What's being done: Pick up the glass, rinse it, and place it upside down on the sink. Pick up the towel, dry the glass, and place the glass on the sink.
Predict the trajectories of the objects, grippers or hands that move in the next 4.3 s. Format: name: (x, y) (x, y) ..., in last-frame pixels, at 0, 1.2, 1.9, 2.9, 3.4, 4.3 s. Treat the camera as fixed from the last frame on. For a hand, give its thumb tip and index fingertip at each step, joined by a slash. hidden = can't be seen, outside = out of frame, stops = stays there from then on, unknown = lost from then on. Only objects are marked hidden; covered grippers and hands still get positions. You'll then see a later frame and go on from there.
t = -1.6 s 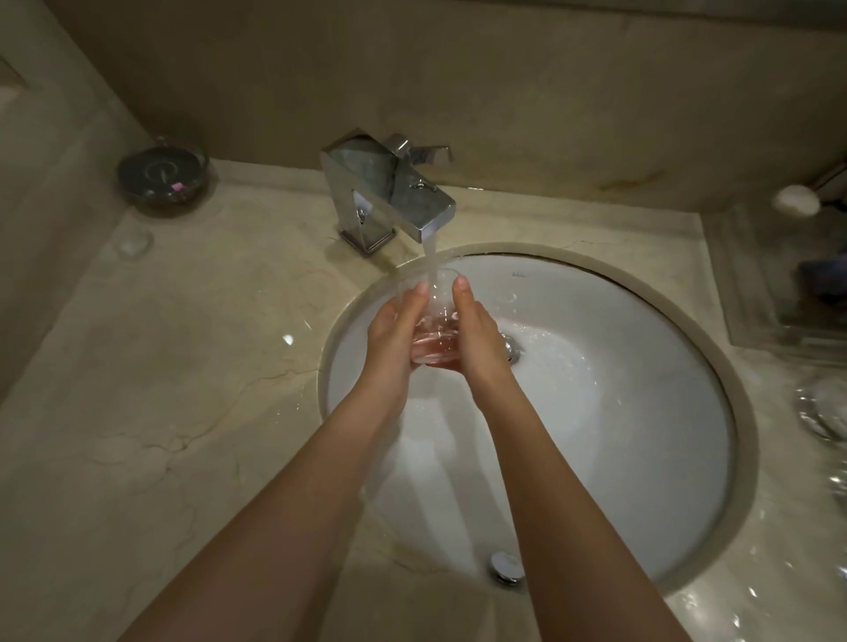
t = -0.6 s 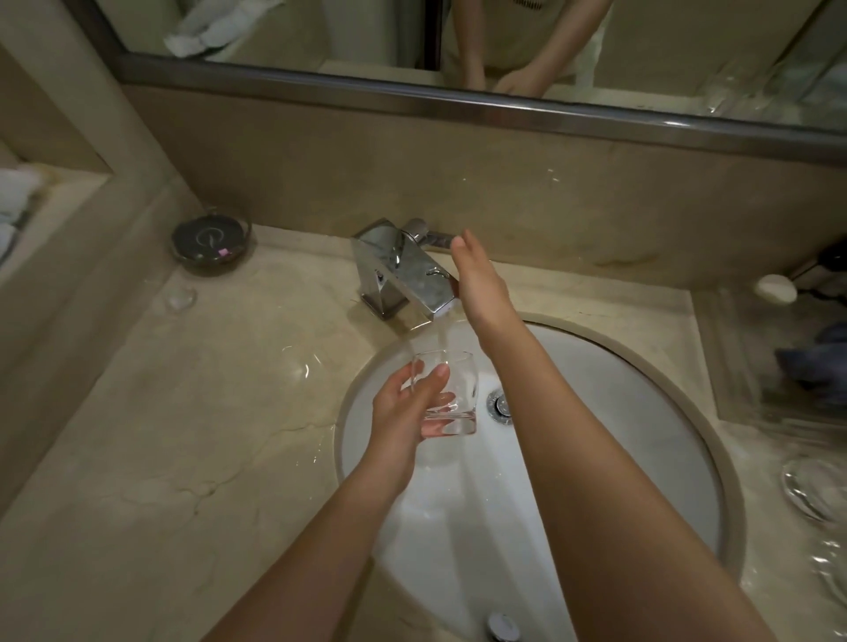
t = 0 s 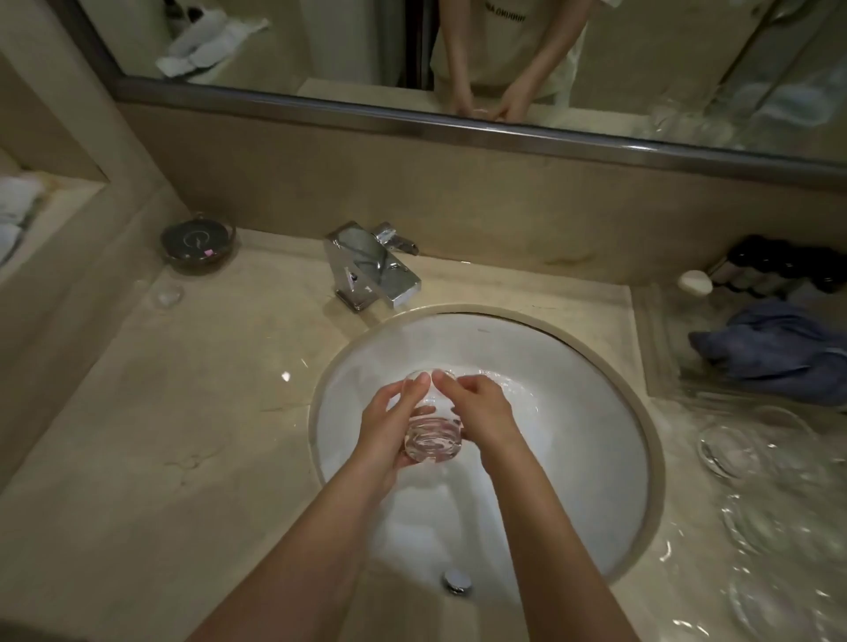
clear drinking glass: (433, 424) (621, 459) (636, 445) (454, 371) (371, 455) (407, 545)
blue-gray towel: (774, 351) (774, 351) (762, 350) (645, 294) (456, 490) (490, 489)
left hand: (431, 376)/(421, 382) (647, 440)/(598, 402) (646, 422)/(611, 387) (465, 345)/(437, 280) (372, 384)/(365, 326) (458, 596)/(410, 406)
right hand: (432, 370)/(447, 384) (638, 422)/(640, 411) (708, 360)/(695, 332) (747, 167)/outside (462, 479)/(565, 448) (539, 538)/(561, 453)

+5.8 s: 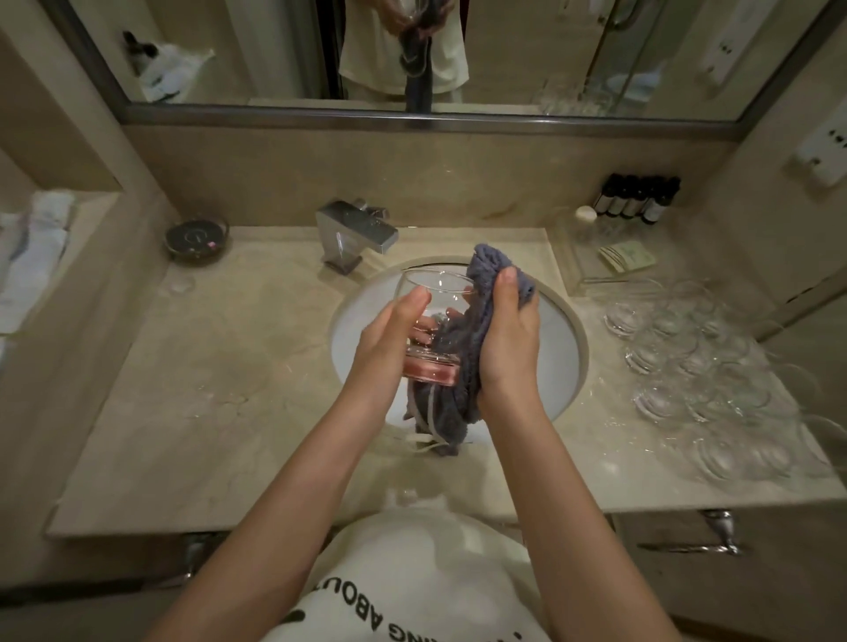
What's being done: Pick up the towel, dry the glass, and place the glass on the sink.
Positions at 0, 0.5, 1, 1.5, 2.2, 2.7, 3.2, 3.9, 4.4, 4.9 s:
clear drinking glass: (435, 327) (426, 326) (396, 320) (373, 296) (406, 307) (411, 311) (391, 328) (391, 337) (389, 339) (374, 333)
blue-gray towel: (466, 347) (464, 342) (460, 334) (423, 328) (431, 388) (428, 387) (425, 401) (423, 406) (418, 403) (404, 403)
left hand: (439, 283)/(444, 296) (435, 302)/(436, 288) (397, 305)/(406, 286) (340, 239)/(371, 275) (409, 268)/(399, 288) (413, 261)/(401, 284) (382, 275)/(380, 297) (372, 272)/(382, 308) (370, 281)/(372, 307) (366, 279)/(360, 310)
right hand: (500, 260)/(481, 264) (508, 260)/(501, 267) (454, 263)/(496, 271) (406, 305)/(403, 258) (385, 358)/(383, 311) (391, 350)/(385, 317) (385, 352)/(374, 335) (395, 343)/(377, 345) (388, 353)/(368, 339) (364, 351)/(350, 328)

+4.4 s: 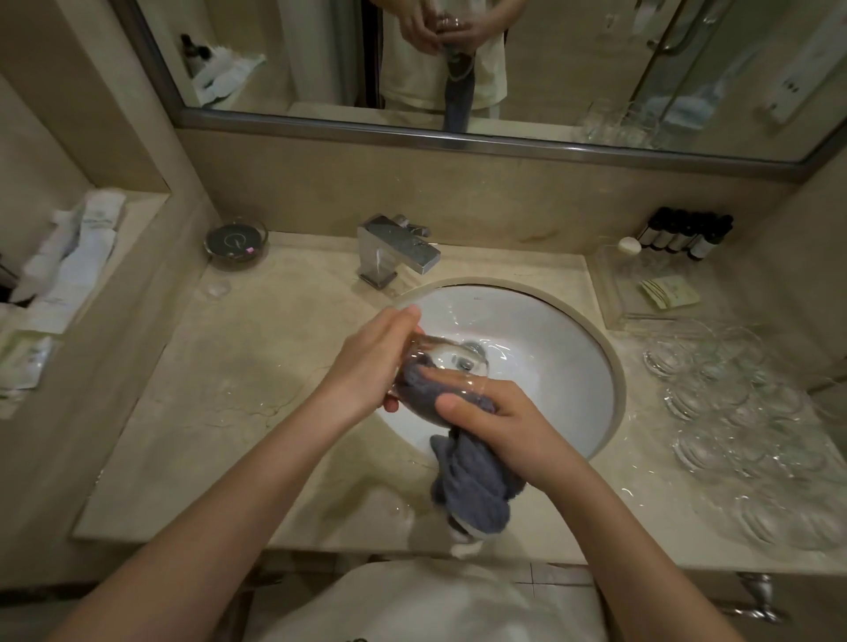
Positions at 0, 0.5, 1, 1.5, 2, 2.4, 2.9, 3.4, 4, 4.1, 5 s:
clear drinking glass: (439, 377) (424, 369) (416, 362) (381, 411) (321, 386) (254, 350) (245, 320) (251, 317) (259, 322) stops
blue-gray towel: (468, 450) (454, 449) (457, 441) (449, 454) (418, 416) (367, 405) (362, 412) (368, 414) (495, 447) (533, 463) (681, 534)
left hand: (423, 314)/(422, 341) (421, 312)/(408, 341) (423, 311)/(405, 323) (404, 348)/(419, 393) (326, 361)/(350, 358) (276, 341)/(249, 323) (275, 328)/(239, 293) (277, 332)/(241, 293) (470, 357)/(458, 325) (533, 372)/(521, 341) (756, 477)/(701, 406)
right hand: (441, 394)/(418, 375) (417, 390)/(400, 362) (425, 377)/(398, 364) (410, 397)/(385, 405) (402, 360)/(382, 354) (360, 351)/(361, 335) (352, 355)/(354, 351) (365, 357)/(362, 351) (523, 391)/(515, 380) (571, 410)/(563, 400) (711, 490)/(704, 477)

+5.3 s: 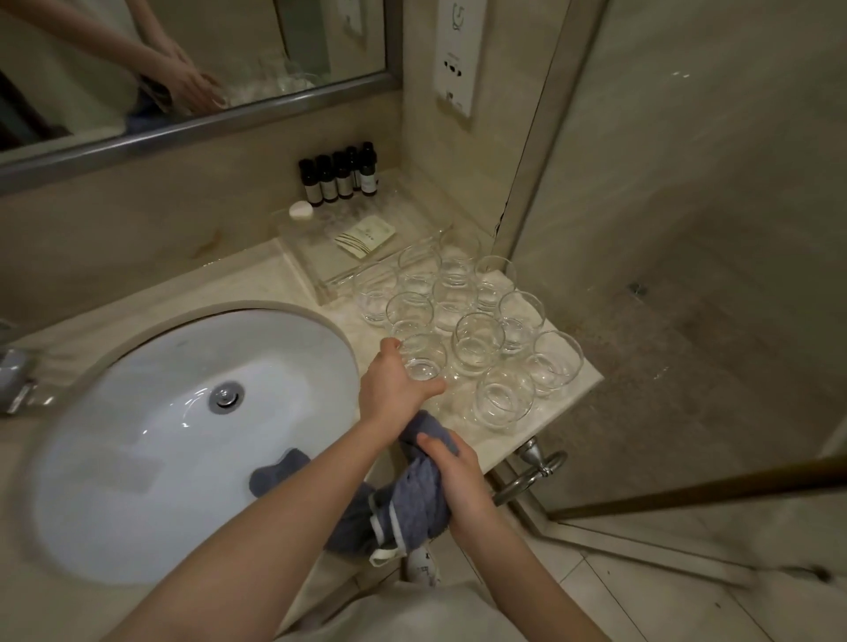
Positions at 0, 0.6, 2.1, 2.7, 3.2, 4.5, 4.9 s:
blue-gray towel: (408, 496) (325, 419) (92, 482) (78, 497) (84, 503) (37, 589) (35, 578)
clear drinking glass: (422, 360) (296, 362) (79, 438) (99, 438) (82, 466) (90, 471) (76, 463)
left hand: (446, 379)/(396, 341) (274, 353)/(254, 330) outside outside outside outside outside
right hand: (417, 436)/(412, 428) (329, 358)/(331, 318) (41, 415)/(113, 343) (12, 430)/(102, 351) (51, 439)/(82, 377) outside outside

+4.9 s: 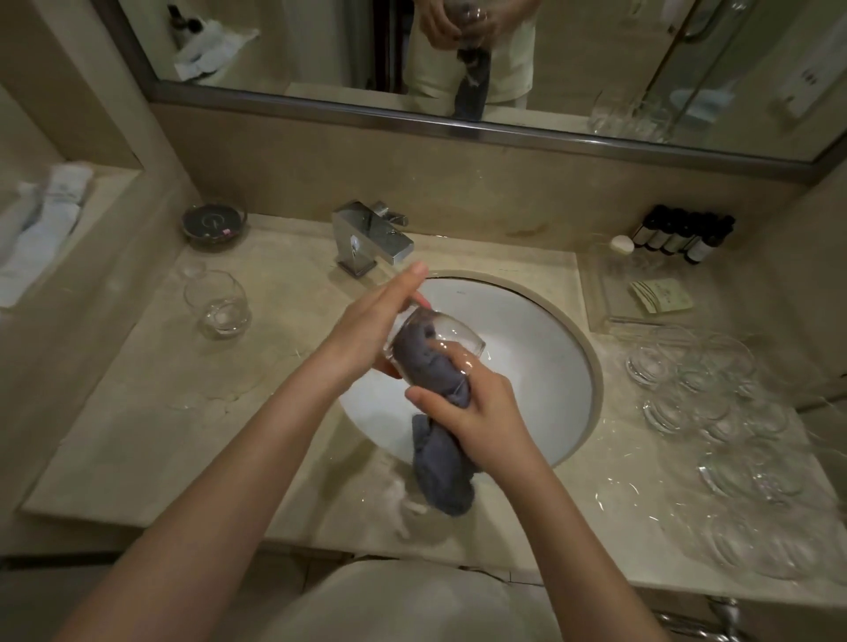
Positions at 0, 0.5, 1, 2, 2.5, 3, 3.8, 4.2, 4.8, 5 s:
blue-gray towel: (438, 417) (440, 409) (441, 408) (436, 425) (416, 426) (418, 426) (434, 449) (397, 408) (327, 411) (313, 422)
clear drinking glass: (435, 348) (443, 332) (433, 324) (428, 337) (424, 340) (411, 336) (372, 399) (284, 367) (183, 371) (184, 364)
left hand: (430, 258)/(432, 301) (461, 275)/(439, 296) (441, 277)/(425, 288) (447, 298)/(443, 295) (423, 278)/(416, 275) (409, 282)/(413, 281) (397, 371)/(401, 395) (274, 364)/(314, 355) (206, 374)/(174, 346) (213, 370)/(188, 332)
right hand: (407, 390)/(413, 348) (412, 372)/(425, 329) (414, 353)/(406, 336) (443, 334)/(411, 335) (413, 353)/(406, 329) (410, 348)/(395, 331) (398, 389)/(377, 397) (383, 343)/(369, 354) (324, 346)/(307, 351) (309, 361)/(291, 370)

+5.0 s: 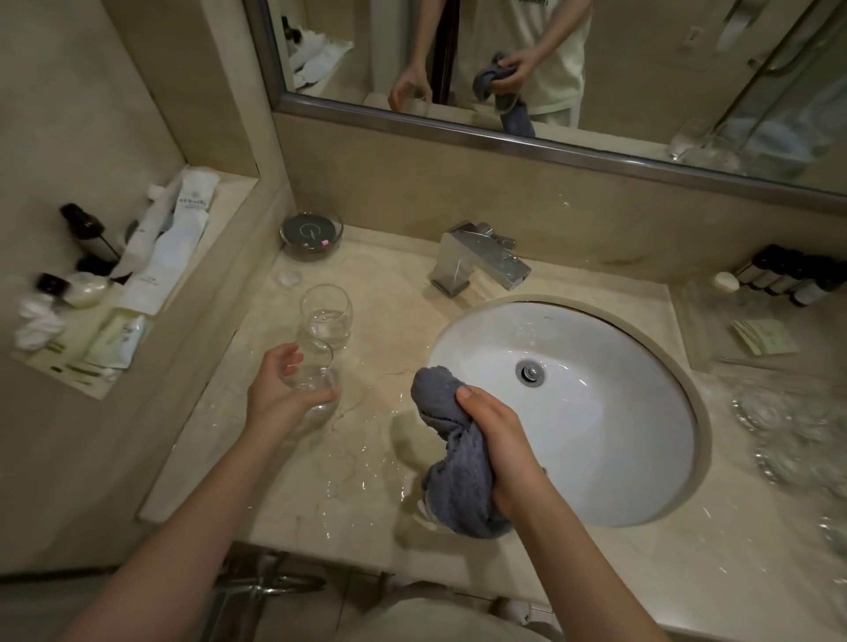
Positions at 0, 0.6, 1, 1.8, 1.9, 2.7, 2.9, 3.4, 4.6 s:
blue-gray towel: (462, 457) (452, 458) (452, 458) (455, 459) (454, 459) (448, 458) (447, 461) (452, 468) (733, 600)
clear drinking glass: (310, 381) (314, 358) (315, 354) (311, 351) (306, 350) (270, 343) (269, 342) (267, 343) hidden
left hand: (343, 391)/(302, 346) (343, 382)/(306, 315) (342, 380)/(317, 315) (332, 378)/(322, 325) (324, 377)/(317, 324) (287, 373)/(281, 318) (283, 373)/(280, 317) (303, 354)/(279, 297) (836, 493)/(800, 439)
right hand: (455, 392)/(436, 400) (447, 394)/(428, 402) (448, 393)/(432, 398) (455, 395)/(438, 401) (455, 395)/(437, 403) (447, 396)/(429, 400) (447, 398)/(430, 402) (453, 406)/(436, 411) (804, 575)/(762, 561)

